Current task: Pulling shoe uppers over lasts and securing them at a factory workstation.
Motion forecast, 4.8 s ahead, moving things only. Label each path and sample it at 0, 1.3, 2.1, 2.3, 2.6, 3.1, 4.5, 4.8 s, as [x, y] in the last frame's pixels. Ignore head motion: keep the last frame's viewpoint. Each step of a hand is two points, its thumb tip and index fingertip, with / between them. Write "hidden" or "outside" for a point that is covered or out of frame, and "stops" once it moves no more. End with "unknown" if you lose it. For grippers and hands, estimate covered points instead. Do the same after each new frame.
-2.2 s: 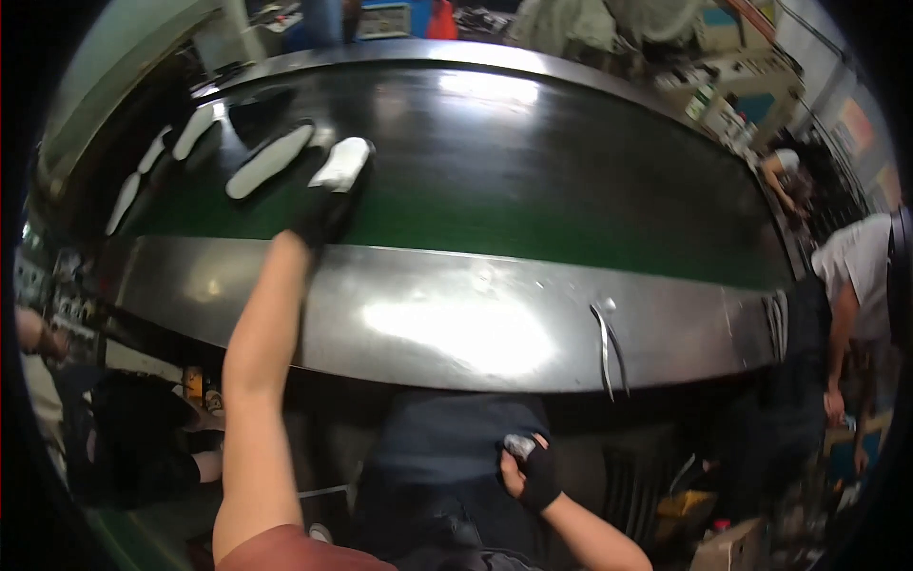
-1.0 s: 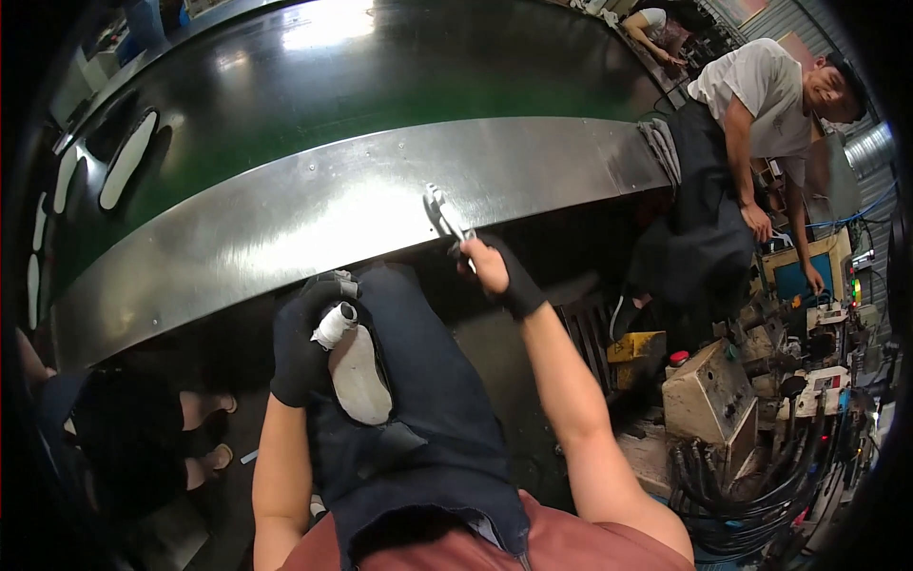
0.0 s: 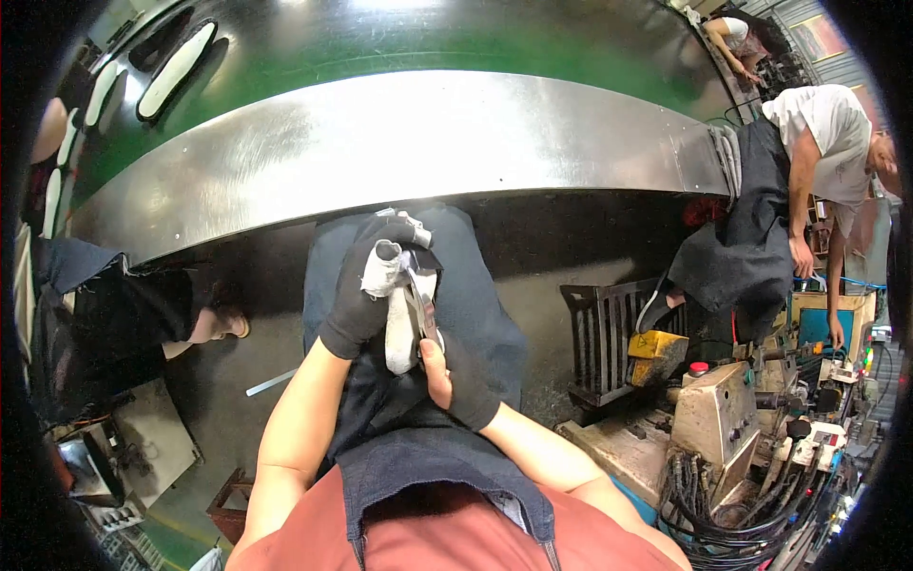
metal lasting pliers: [422, 307] hidden [445, 297] [426, 335] [432, 325] [440, 320] [416, 399] [484, 379]
black shoe on last with white insole: [411, 314] [422, 416] [413, 312] [416, 305] [412, 301] [411, 302] [418, 313] [394, 345]
left hand: [400, 245]/[420, 244] [405, 398]/[412, 342] [418, 349]/[371, 307] [421, 349]/[378, 310] [410, 339]/[381, 299] [403, 317]/[371, 279] [435, 389]/[396, 330] [359, 410]/[317, 329]
right hand: [424, 342]/[417, 342] [458, 471]/[458, 443] [454, 322]/[456, 344] [453, 355]/[479, 345] [452, 337]/[474, 318] [459, 347]/[492, 332] [438, 410]/[459, 389] [494, 397]/[503, 386]

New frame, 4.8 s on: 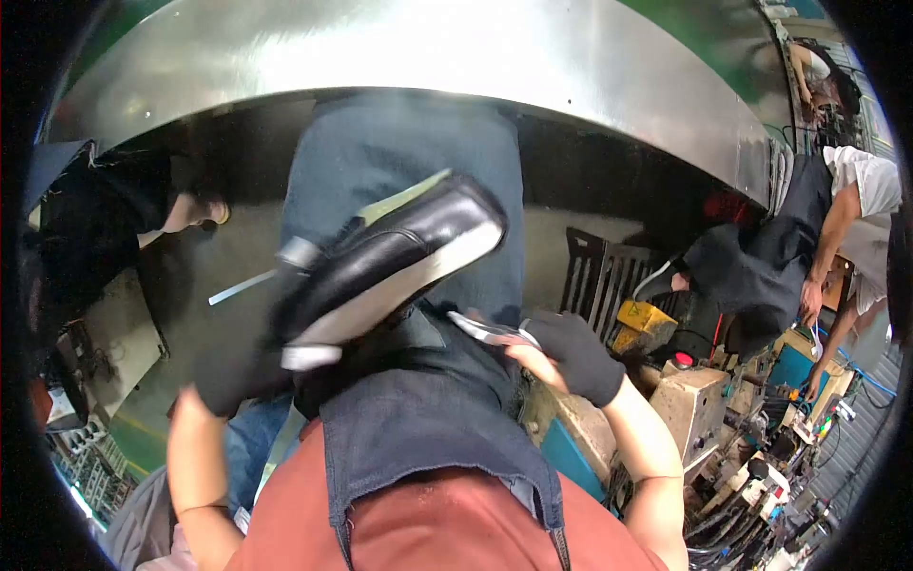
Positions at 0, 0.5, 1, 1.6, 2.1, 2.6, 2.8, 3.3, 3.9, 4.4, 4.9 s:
metal lasting pliers: [492, 333] [492, 301] [454, 269] [477, 283] [478, 281] [479, 268] [448, 320] [483, 258] [449, 254] [473, 316] [441, 304]
black shoe on last with white insole: [392, 271] [450, 229] [442, 201] [437, 202] [442, 215] [452, 216] [450, 208] [439, 219] [437, 210] [432, 222] [433, 213]
left hand: [336, 347]/[298, 238] [420, 286]/[388, 223] [422, 284]/[406, 238] [425, 241]/[391, 189] [401, 194]/[440, 211] [432, 221]/[414, 180] [445, 239]/[419, 174] [412, 209]/[411, 187] [431, 287]/[397, 197] [397, 299]/[379, 249] [409, 310]/[382, 258]
right hand: [500, 358]/[509, 343] [506, 328]/[516, 335] [474, 288]/[506, 266] [498, 306]/[534, 299] [499, 313]/[510, 312] [506, 296]/[526, 287] [478, 357]/[505, 338] [505, 299]/[513, 306] [465, 311]/[489, 289] [493, 340]/[500, 342] [451, 319]/[485, 304]

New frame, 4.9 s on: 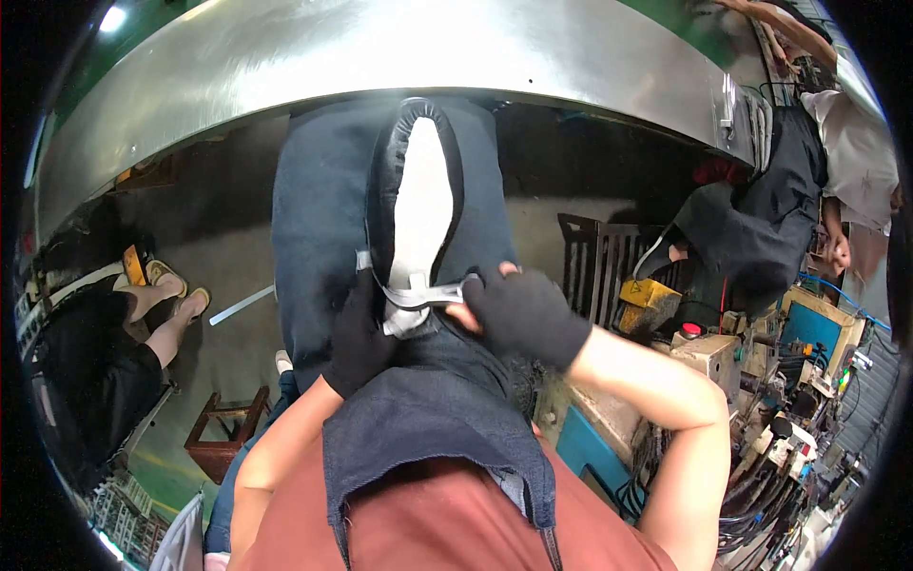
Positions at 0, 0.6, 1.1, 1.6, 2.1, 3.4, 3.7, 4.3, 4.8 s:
metal lasting pliers: [431, 295] [444, 288] [377, 372] [392, 358] [496, 271] [467, 279] [466, 276] [478, 265] [421, 265]
black shoe on last with white insole: [417, 211] [417, 208] [412, 208] [415, 208] [384, 220] outside outside hidden hidden
black shoe on last with white insole: outside outside outside outside outside outside outside [388, 244] [411, 272]
left hand: [403, 308]/[371, 260] [405, 265]/[397, 234] [408, 267]/[381, 216] [424, 312]/[379, 217] [411, 283]/[384, 218] outside outside [403, 202]/[409, 147] [371, 156]/[426, 171]
right hand: [442, 309]/[475, 291] [470, 304]/[492, 287] [422, 370]/[454, 335] [432, 371]/[448, 338] [493, 287]/[467, 307] [470, 285]/[452, 276] [473, 285]/[456, 270] [479, 298]/[458, 292] [448, 293]/[432, 334]

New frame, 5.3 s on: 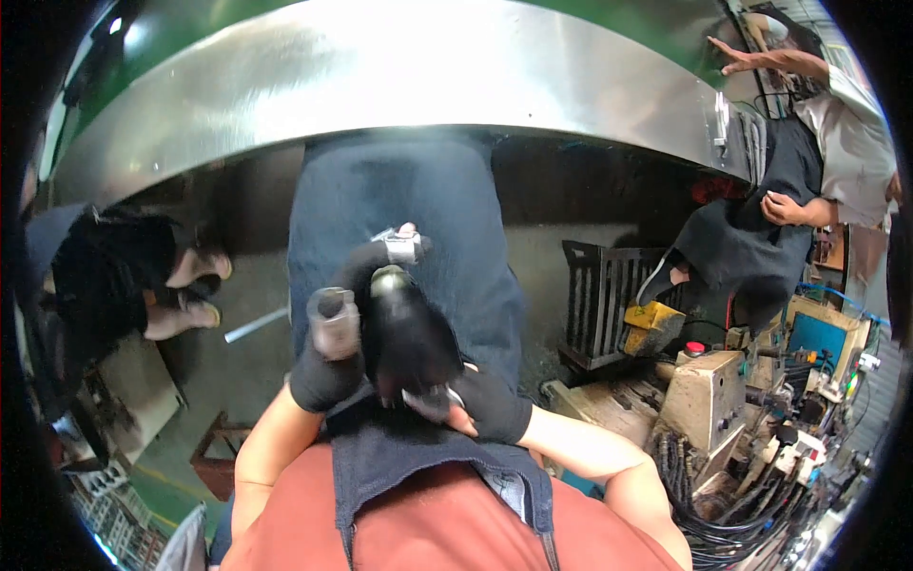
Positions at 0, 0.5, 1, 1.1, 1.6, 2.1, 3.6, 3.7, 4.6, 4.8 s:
metal lasting pliers: [435, 403] [434, 361] [433, 310] [426, 307] [426, 344] [427, 380] [367, 283] [412, 294] [411, 368] [458, 363]
black shoe on last with white insole: [407, 340] [417, 382] [402, 268] [403, 268] [409, 350] [396, 299] [407, 245] [415, 254] [416, 257] [375, 308]
left hand: [308, 295]/[411, 266] [388, 321]/[426, 303] [416, 236]/[424, 239] [390, 198]/[423, 202] [372, 324]/[428, 273] [341, 235]/[401, 233] [412, 267]/[379, 214] [425, 312]/[366, 248] [417, 355]/[388, 286] [321, 365]/[304, 275]
right hand: [436, 409]/[421, 381] [464, 444]/[464, 418] [443, 349]/[444, 361] [440, 331]/[441, 354] [431, 418]/[414, 396] [441, 408]/[440, 393] [443, 310]/[460, 283] [434, 318]/[448, 308] [444, 374]/[463, 355] [477, 379]/[483, 364]

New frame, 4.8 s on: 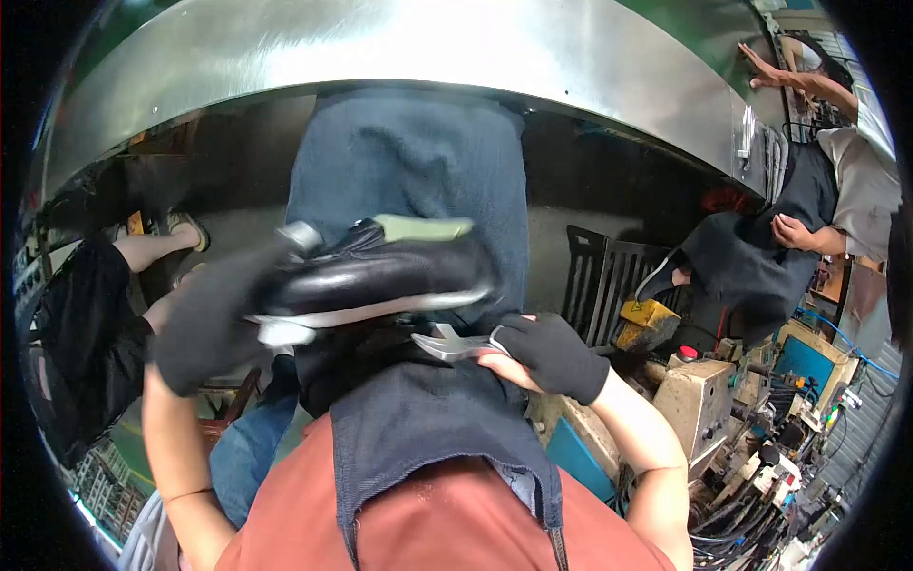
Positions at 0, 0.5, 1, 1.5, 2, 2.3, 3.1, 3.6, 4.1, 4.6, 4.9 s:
metal lasting pliers: [459, 344] [483, 297] [453, 276] [477, 287] [464, 276] [456, 266] [388, 424] [464, 315] [433, 318] [453, 306] [464, 307]
black shoe on last with white insole: [378, 278] [446, 228] [436, 210] [429, 209] [436, 217] [442, 217] [447, 222] [436, 222] [443, 230] [447, 218] [444, 218]
left hand: [314, 337]/[303, 237] [404, 290]/[381, 240] [416, 280]/[398, 233] [427, 251]/[397, 200] [389, 190]/[444, 210] [403, 204]/[424, 219] [448, 293]/[410, 194] [415, 309]/[376, 248] [417, 328]/[389, 255] [425, 314]/[395, 245] [435, 272]/[400, 219]
right hand: [477, 363]/[485, 348] [496, 323]/[505, 330] [474, 287]/[503, 267] [492, 311]/[523, 310] [488, 304]/[489, 315] [491, 298]/[506, 300] [440, 376]/[469, 348] [488, 331]/[500, 328] [462, 342]/[487, 342] [474, 328]/[501, 313] [492, 327]/[510, 323]

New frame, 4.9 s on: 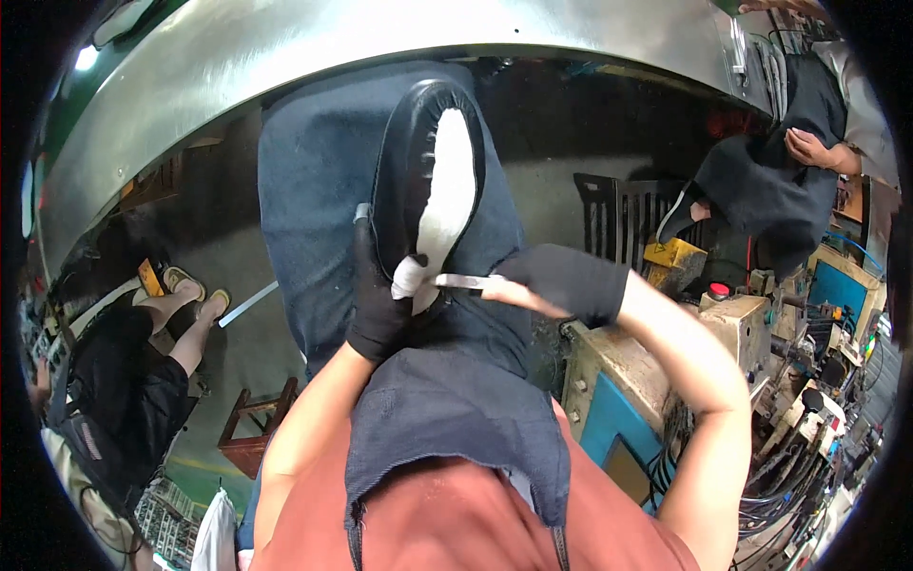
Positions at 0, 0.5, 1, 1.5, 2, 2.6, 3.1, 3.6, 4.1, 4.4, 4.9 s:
metal lasting pliers: [461, 283] [408, 301] [496, 265] [488, 261] [485, 268] [488, 261] [479, 264] [480, 260] [479, 261] [425, 232] [367, 216]
black shoe on last with white insole: [429, 193] [410, 184] [386, 206] outside stops
black shoe on last with white insole: [126, 17] [126, 17] [126, 17] [126, 17] hidden hidden hidden [295, 216] [381, 177] [361, 195] [358, 202]
left hand: [421, 252]/[379, 205] [428, 290]/[387, 206] [388, 262]/[362, 201] [412, 93]/[422, 50] outside [172, 5]/outside unknown
right hand: [492, 299]/[515, 290] [431, 353]/[457, 319] [498, 275]/[480, 288] [493, 269]/[478, 271] [482, 279]/[470, 249] [488, 276]/[478, 236] [486, 275]/[473, 245] [493, 269]/[472, 244] [488, 275]/[472, 247] [439, 256]/[419, 257] [372, 259]/[369, 259]

